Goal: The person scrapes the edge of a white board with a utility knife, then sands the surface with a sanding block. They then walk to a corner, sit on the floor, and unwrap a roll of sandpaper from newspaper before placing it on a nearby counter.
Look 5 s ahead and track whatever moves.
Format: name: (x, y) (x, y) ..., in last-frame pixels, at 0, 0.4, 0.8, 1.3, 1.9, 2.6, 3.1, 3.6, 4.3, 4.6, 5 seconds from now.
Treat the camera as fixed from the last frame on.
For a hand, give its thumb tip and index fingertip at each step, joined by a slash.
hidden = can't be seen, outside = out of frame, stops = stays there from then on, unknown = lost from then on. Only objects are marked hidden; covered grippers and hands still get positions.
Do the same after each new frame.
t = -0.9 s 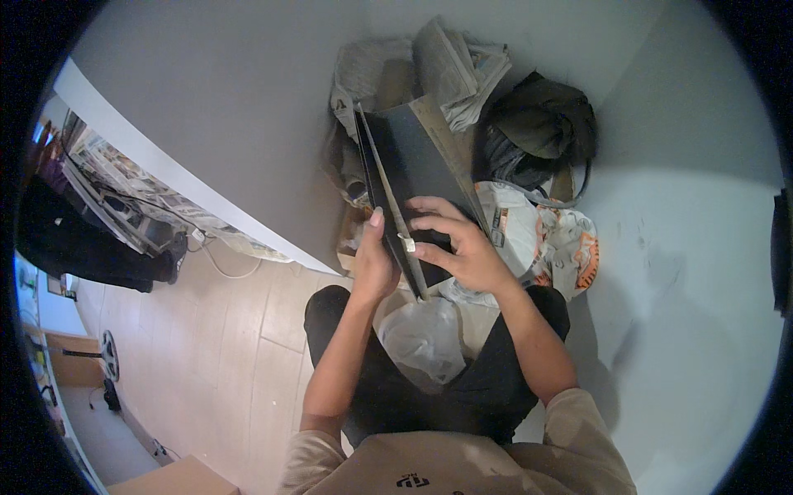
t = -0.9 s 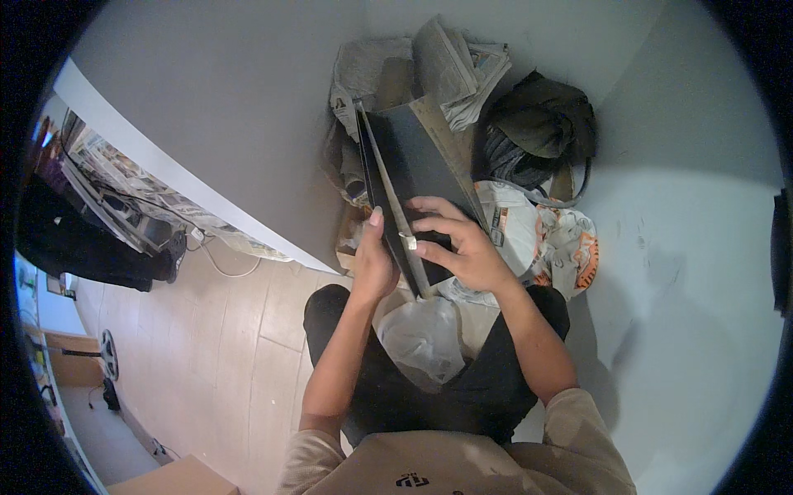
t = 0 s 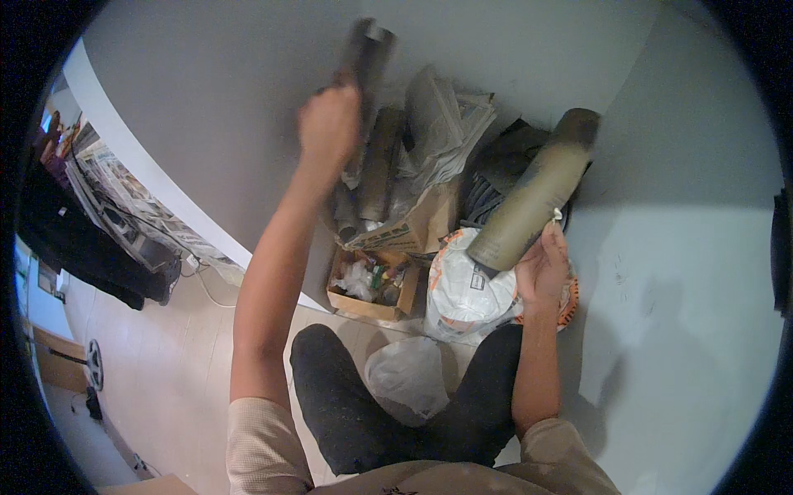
black sandpaper sheet with tan backing: (535, 192) (474, 231) (387, 198) (297, 235) hidden hidden hidden hidden hidden hidden hidden
curled bundle of sandpaper sheets: (362, 80) (378, 149) hidden hidden hidden hidden hidden hidden hidden hidden hidden
left hand: (345, 103)/(343, 99) (361, 126)/(352, 132) (380, 206)/(376, 204) (221, 278)/(249, 282) unknown
right hand: (551, 227)/(541, 205) (500, 238)/(492, 225) (404, 279)/(393, 253) (382, 204)/(406, 178) unknown

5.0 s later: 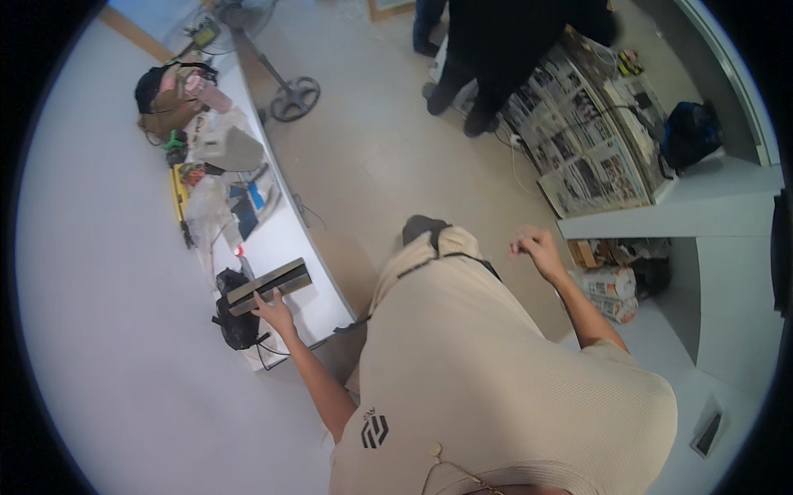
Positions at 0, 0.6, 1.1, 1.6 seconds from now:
left hand: (275, 288)/(254, 289) (278, 251)/(266, 244) (324, 272)/(324, 266) (323, 61)/(304, 43)
right hand: (517, 239)/(517, 252) (500, 190)/(491, 187) (511, 224)/(503, 219) (519, 242)/(510, 237)

